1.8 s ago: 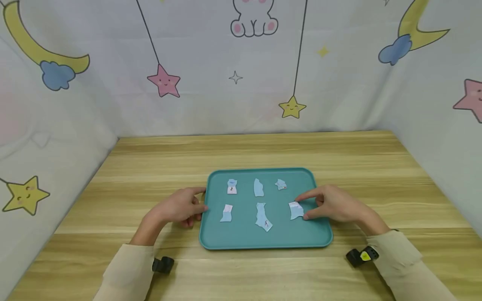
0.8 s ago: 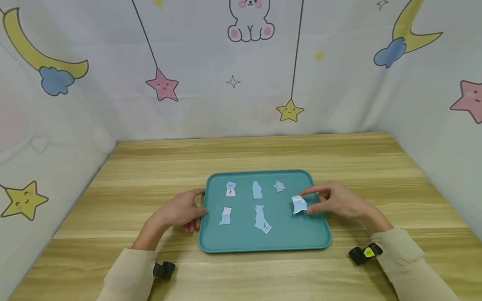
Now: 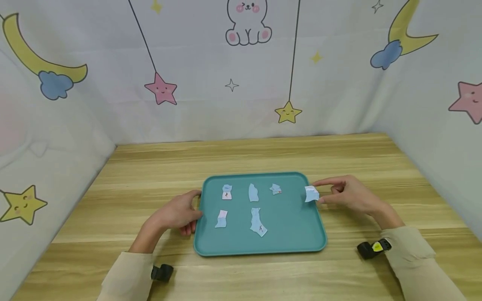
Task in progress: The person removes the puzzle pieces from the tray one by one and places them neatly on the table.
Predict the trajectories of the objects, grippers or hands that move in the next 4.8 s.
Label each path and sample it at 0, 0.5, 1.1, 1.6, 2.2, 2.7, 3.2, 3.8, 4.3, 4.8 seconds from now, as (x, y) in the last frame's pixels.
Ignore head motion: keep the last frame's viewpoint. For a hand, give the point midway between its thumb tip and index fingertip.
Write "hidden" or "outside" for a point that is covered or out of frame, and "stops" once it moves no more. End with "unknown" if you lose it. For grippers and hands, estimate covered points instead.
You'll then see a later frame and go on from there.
squarish blue and white puzzle piece: (312, 194) (321, 188) (324, 182) (325, 180) (322, 177) (321, 175) stops
right hand: (310, 193) (319, 187) (322, 180) (323, 178) (320, 176) (319, 174) (317, 174) (316, 175) (314, 168) (306, 167)

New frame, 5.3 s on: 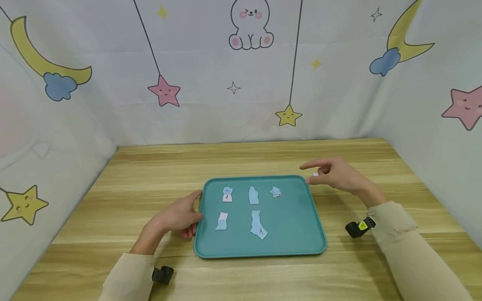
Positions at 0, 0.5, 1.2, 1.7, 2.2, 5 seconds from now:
right hand: (298, 175) (285, 188) (269, 207) (262, 215) (258, 220) (253, 226)

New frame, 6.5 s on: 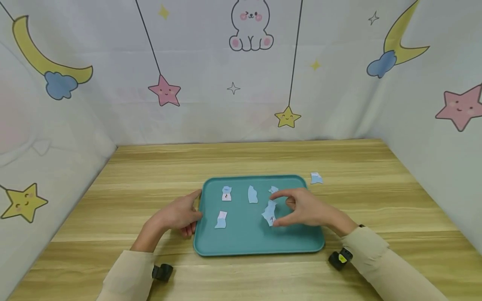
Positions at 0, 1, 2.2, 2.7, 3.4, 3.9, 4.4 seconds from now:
long blue puzzle piece with red mark: (269, 213) (289, 202) (317, 191) (329, 186) (337, 182) stops
right hand: (267, 211) (286, 201) (313, 190) (325, 185) (332, 180) (333, 177) (331, 176)

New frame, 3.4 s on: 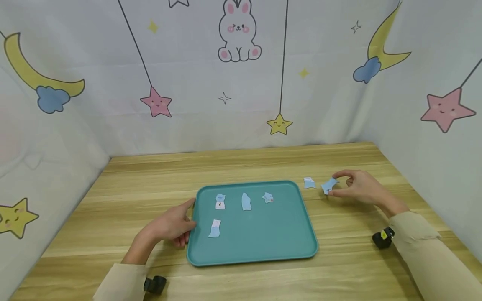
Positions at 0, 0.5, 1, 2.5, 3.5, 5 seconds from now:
right hand: (324, 184) (325, 181) (324, 180) (311, 169) (283, 180) (251, 198)

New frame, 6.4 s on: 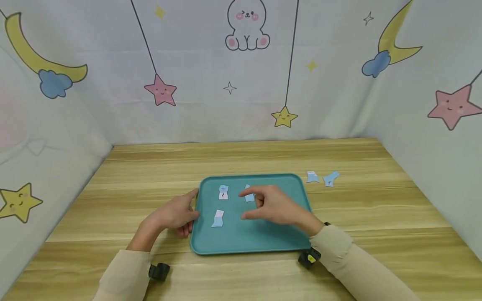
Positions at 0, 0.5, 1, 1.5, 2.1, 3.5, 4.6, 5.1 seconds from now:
narrow pink and blue puzzle piece: (218, 218) (218, 218) (218, 218) (218, 218) (218, 220) (270, 197) (316, 187) (328, 186)
right hand: (237, 206) (230, 212) (220, 214) (215, 217) (215, 218) (266, 197) (311, 187) (322, 186)

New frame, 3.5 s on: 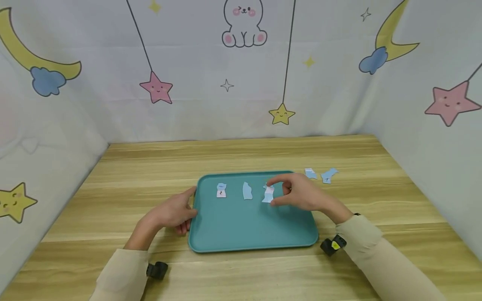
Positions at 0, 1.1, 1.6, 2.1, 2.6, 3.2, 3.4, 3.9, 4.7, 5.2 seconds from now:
narrow pink and blue puzzle piece: (268, 195) (314, 185) (326, 183) (340, 178) (352, 175) stops
right hand: (265, 195) (309, 185) (320, 183) (335, 177) (346, 175) (346, 173) (345, 173) (338, 163) (293, 169) (274, 180)

